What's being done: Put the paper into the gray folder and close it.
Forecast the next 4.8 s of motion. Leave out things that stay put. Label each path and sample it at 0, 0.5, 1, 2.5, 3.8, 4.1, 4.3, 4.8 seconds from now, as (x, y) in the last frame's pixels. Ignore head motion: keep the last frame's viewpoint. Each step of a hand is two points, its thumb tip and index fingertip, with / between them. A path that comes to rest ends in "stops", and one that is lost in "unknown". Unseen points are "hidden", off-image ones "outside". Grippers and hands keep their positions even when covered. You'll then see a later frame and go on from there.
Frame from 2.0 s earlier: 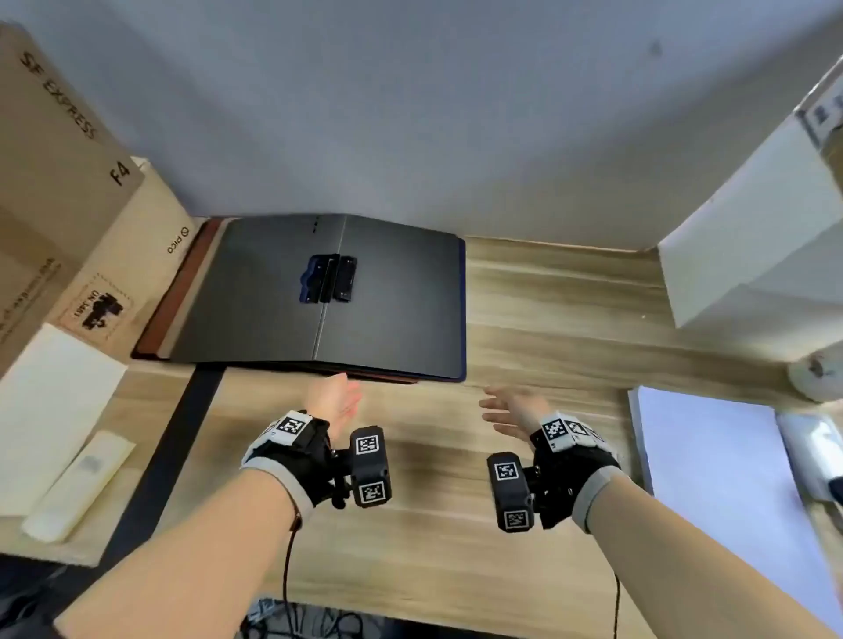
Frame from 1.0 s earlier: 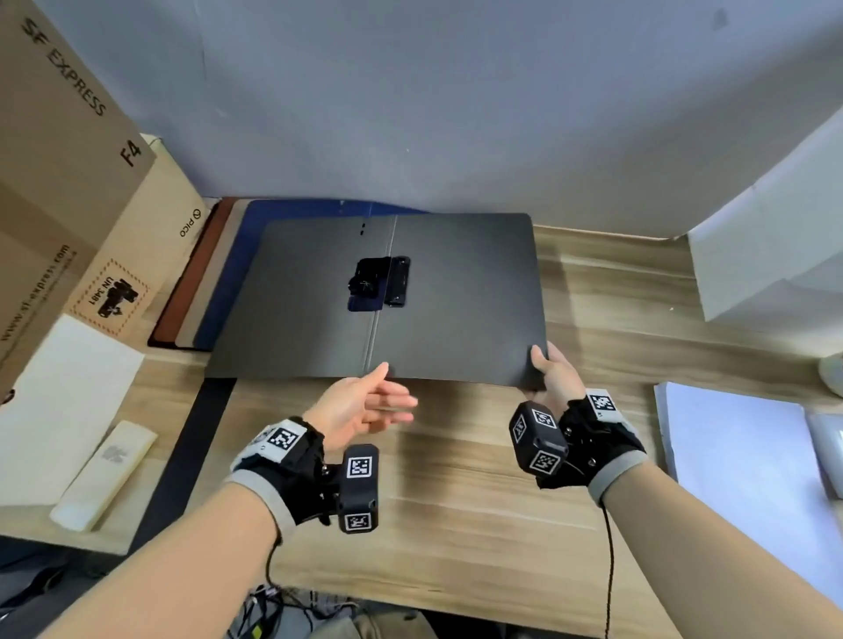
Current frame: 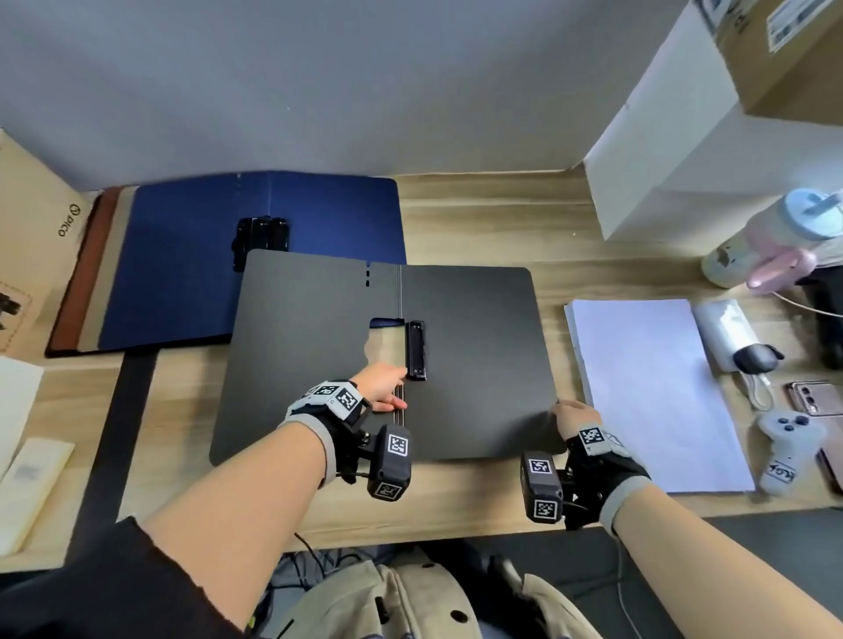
sheaf of white paper: (656, 390) (656, 390) (650, 393) (670, 393) (541, 302) (516, 326) (513, 342) (497, 346)
left hand: (403, 367)/(402, 376) (476, 335)/(488, 342) (604, 364)/(590, 366) (612, 379)/(619, 386) (489, 317)/(485, 303) (433, 324)/(439, 320) (416, 346)/(420, 349) (431, 348)/(409, 361)
right hand: (556, 411)/(548, 404) (635, 389)/(623, 381) (719, 395)/(719, 390) (697, 401)/(703, 398) (557, 339)/(556, 327) (565, 348)/(556, 348) (560, 365)/(559, 362) (545, 371)/(543, 370)

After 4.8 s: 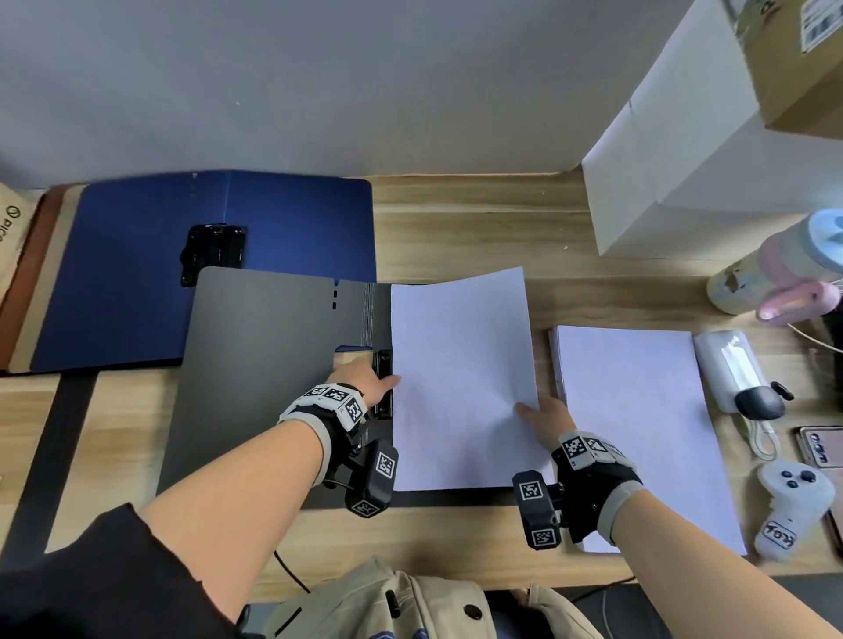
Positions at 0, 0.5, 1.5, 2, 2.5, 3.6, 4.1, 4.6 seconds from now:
gray clip folder: (350, 385) (350, 385) (350, 385) (347, 390) (323, 396) (459, 404) (463, 302) (461, 254)
sheaf of white paper: (465, 382) (462, 387) (435, 396) (435, 396) (435, 396) hidden hidden hidden
left hand: (396, 376)/(370, 391) (385, 376)/(361, 386) (363, 366)/(354, 388) (201, 379)/(190, 364) (188, 325)/(183, 310) (386, 443)/(382, 451) (402, 329)/(405, 329) (404, 307)/(407, 307)
right hand: (522, 406)/(521, 401) (518, 412)/(520, 409) (523, 406)/(532, 392) (350, 411)/(347, 408) (334, 402)/(328, 391) (533, 427)/(534, 434) (542, 349)/(534, 344) (524, 306)/(534, 294)

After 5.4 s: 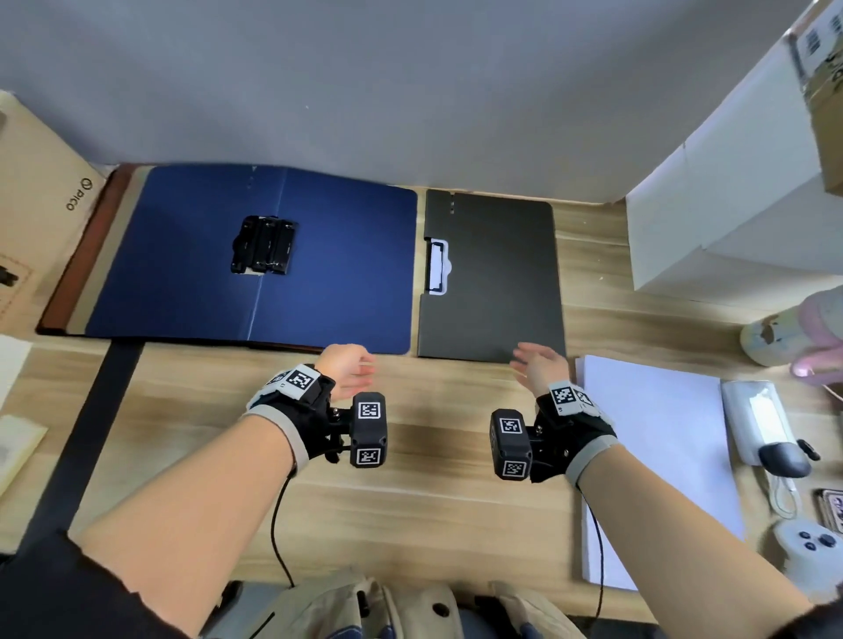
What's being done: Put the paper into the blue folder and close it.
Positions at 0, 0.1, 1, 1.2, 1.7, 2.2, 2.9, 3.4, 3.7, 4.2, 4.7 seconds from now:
blue clip folder: (261, 258) (261, 258) (258, 256) (258, 261) (263, 260) (330, 293) (370, 396) (363, 399) stops
sheaf of white paper: (661, 461) (661, 461) (661, 461) (661, 461) (661, 461) (661, 461) (661, 461) (661, 461) (661, 461) (648, 472) (650, 472)
left hand: (370, 357)/(373, 358) (345, 362)/(349, 361) (287, 331)/(297, 344) (278, 337)/(301, 350) (265, 339)/(278, 351) (250, 293)/(278, 305) (371, 425)/(369, 434) (436, 397)/(444, 408) (556, 442)/(570, 457) (607, 461)/(620, 467) (618, 461)/(623, 466)
right hand: (523, 359)/(513, 349) (492, 366)/(477, 359) (417, 372)/(404, 369) (412, 338)/(410, 350) (390, 314)/(386, 302) (466, 375)/(456, 357) (538, 487)/(530, 475) (603, 487)/(590, 476) (697, 515)/(693, 495) (729, 498)/(721, 489) (725, 505)/(727, 492)

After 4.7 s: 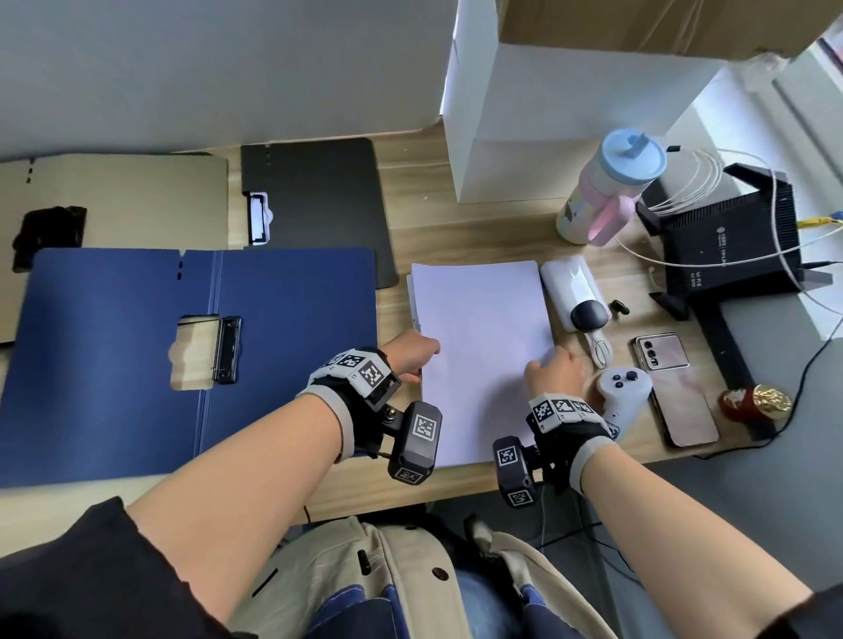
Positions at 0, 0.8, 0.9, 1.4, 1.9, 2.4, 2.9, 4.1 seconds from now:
sheaf of white paper: (485, 360) (416, 310) (388, 285) (286, 287) (295, 279) (317, 342) (313, 344) (297, 346)
left hand: (432, 350)/(438, 353) (351, 321)/(362, 302) (316, 305)/(325, 281) (237, 307)/(232, 278) (216, 276)/(233, 272) (237, 334)/(199, 351) (240, 340)/(206, 358) (223, 343)/(190, 350)
right hand: (544, 368)/(553, 359) (462, 319)/(481, 335) (431, 305)/(429, 303) (307, 300)/(338, 284) (356, 305)/(350, 305) (353, 354)/(376, 361) (356, 364)/(362, 364) (347, 364)/(354, 351)

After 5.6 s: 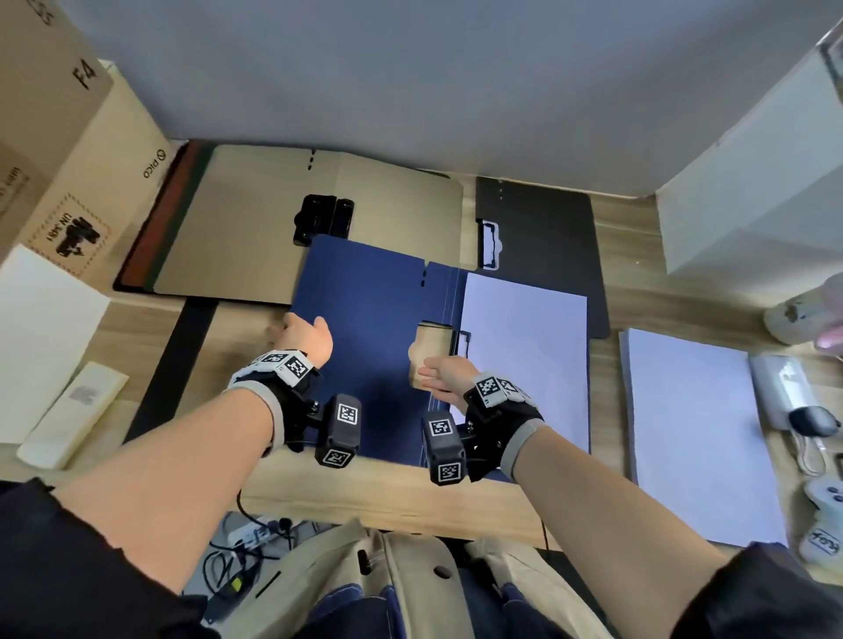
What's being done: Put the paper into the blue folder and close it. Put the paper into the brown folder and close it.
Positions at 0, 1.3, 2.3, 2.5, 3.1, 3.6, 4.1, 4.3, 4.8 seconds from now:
blue clip folder: (435, 358) (550, 388) (551, 272) (550, 265) (546, 251) (549, 241) stops
light brown clip folder: (310, 224) (310, 224) (310, 224) (310, 224) (310, 224) (310, 224) (319, 228) (319, 226) (352, 236)
left hand: (315, 321)/(290, 326) (483, 378)/(479, 395) (493, 309)/(494, 304) (494, 293)/(504, 290) (497, 282)/(485, 274) (398, 329)/(406, 334) (366, 300)/(379, 312) (361, 296)/(375, 306) (291, 241)/(317, 247)
right hand: (428, 364)/(423, 368) (635, 404)/(622, 405) (623, 355)/(617, 338) (622, 338)/(615, 325) (607, 316)/(608, 317) (575, 344)/(561, 335) (507, 345)/(490, 340) (482, 306)/(466, 318) (472, 299)/(470, 286)

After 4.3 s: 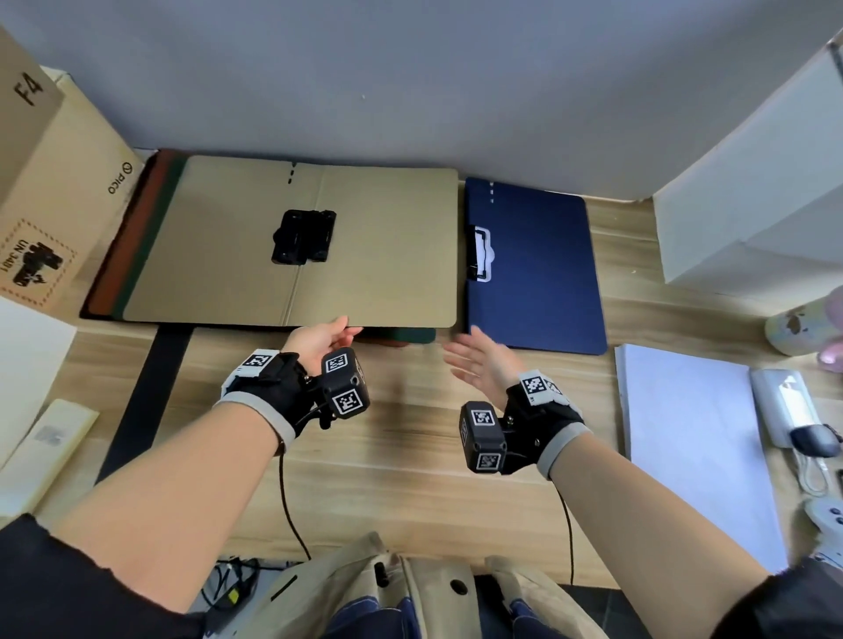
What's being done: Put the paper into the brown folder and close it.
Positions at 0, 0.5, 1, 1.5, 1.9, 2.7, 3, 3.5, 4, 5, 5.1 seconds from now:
light brown clip folder: (298, 245) (332, 258) (416, 353) (427, 378) stops
sheaf of white paper: (698, 448) (698, 448) (698, 448) (698, 448) (698, 448) (684, 453) (696, 457) (683, 431) (634, 323) (532, 390) (525, 390)
left hand: (344, 320)/(358, 332) (262, 273)/(291, 278) (433, 344)/(421, 374) (454, 378)/(464, 390) (596, 404)/(605, 414) (657, 441)/(654, 438) (663, 435)/(661, 432) (633, 420)/(637, 409) (584, 349)/(579, 318) (434, 378)/(434, 385) (448, 379)/(441, 387)
right hand: (472, 330)/(456, 339) (460, 325)/(457, 313) (571, 449)/(564, 442) (614, 458)/(609, 453) (743, 493)/(727, 472) (763, 480)/(743, 479) (762, 481)/(755, 485) (764, 455)/(774, 448) (687, 374)/(680, 366) (592, 409)/(608, 424) (585, 413)/(579, 423)

